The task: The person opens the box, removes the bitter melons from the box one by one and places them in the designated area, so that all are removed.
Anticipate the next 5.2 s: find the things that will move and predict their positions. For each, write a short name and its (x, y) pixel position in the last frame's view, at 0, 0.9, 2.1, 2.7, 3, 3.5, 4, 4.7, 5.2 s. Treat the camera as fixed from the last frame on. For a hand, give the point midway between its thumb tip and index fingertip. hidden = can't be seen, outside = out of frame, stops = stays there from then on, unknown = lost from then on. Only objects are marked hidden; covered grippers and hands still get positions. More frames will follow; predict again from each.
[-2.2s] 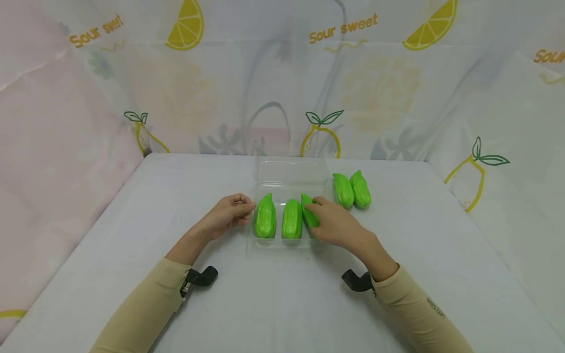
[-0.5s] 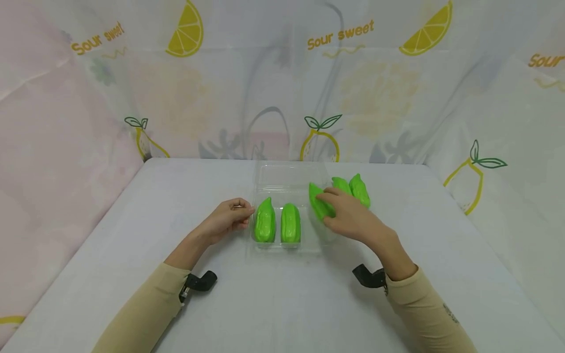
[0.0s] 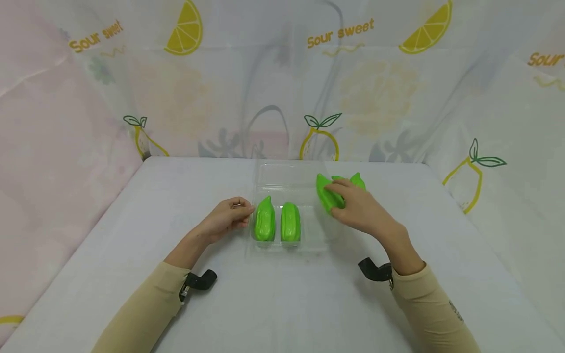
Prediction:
green bitter melon: (328, 194) (363, 175) (375, 186) (375, 190) stops
right hand: (325, 197) (361, 178) (372, 189) (372, 191) (371, 191) (372, 191) (369, 187) (357, 184) (333, 190)

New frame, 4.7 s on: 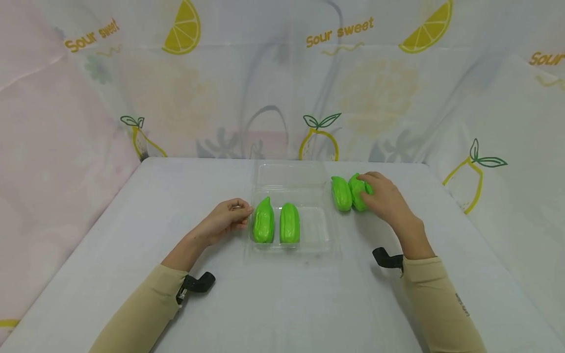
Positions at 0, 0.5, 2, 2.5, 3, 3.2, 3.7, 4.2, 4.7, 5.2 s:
green bitter melon: (290, 224) (290, 224) (290, 224) (288, 226) (290, 226) (291, 225) (293, 220) (296, 215) (303, 206) (311, 197)
right hand: (356, 185) (332, 191) (286, 223) (281, 231) (281, 232) (282, 231) (284, 227) (288, 225) (297, 216) (305, 207)

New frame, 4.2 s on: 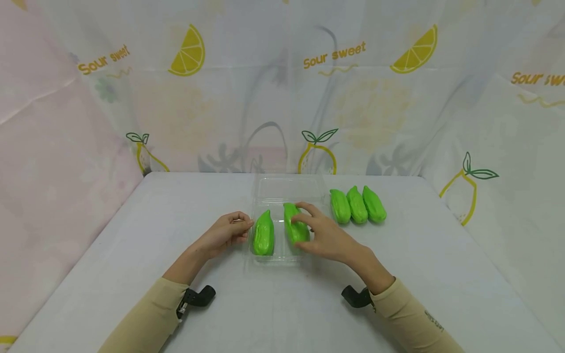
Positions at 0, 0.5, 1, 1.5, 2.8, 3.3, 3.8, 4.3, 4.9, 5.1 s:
green bitter melon: (296, 226) (302, 217) (310, 208) (322, 201) (367, 184) (382, 186) (388, 193) (390, 198) (388, 202) (386, 202)
right hand: (288, 235) (296, 226) (304, 217) (316, 207) (364, 190) (379, 192) (386, 197) (387, 201) stops

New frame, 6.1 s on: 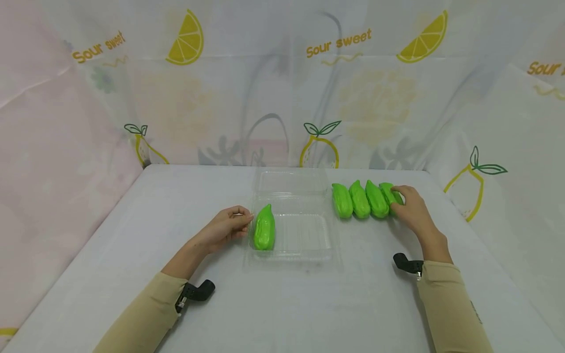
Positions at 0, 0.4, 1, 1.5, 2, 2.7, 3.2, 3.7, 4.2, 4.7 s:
right hand: (390, 197) (389, 193) (377, 185) (349, 190) (323, 200) (300, 213) (283, 215) (273, 222) (260, 227) (255, 228)

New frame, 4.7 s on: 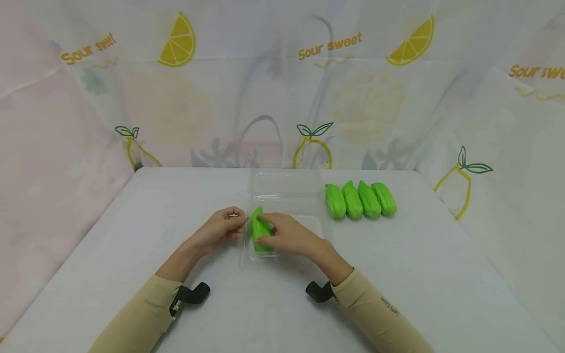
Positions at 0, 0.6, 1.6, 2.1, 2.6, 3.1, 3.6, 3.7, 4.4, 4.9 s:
green bitter melon: (261, 230) (262, 230) (267, 228) (275, 221) (278, 217) (285, 214) (293, 208) (296, 205) (313, 192) (326, 188)
right hand: (250, 229) (253, 229) (261, 227) (269, 221) (273, 219) (279, 217) (289, 209) (292, 207) (311, 194) (323, 190)

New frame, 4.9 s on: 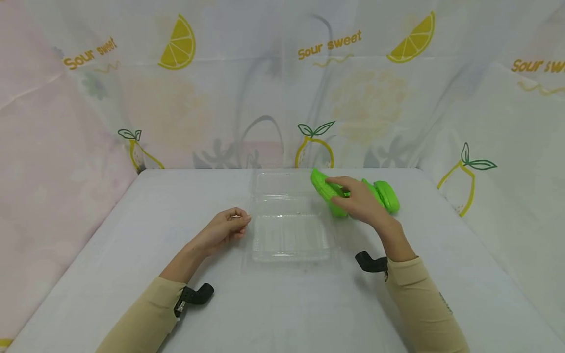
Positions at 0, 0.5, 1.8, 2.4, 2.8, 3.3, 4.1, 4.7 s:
green bitter melon: (328, 187) (341, 184) (374, 176) (393, 175) (402, 179) (403, 187) (404, 194) (404, 195)
right hand: (325, 189) (338, 184) (373, 176) (393, 177) (401, 182) (403, 189) (403, 196) (404, 196)

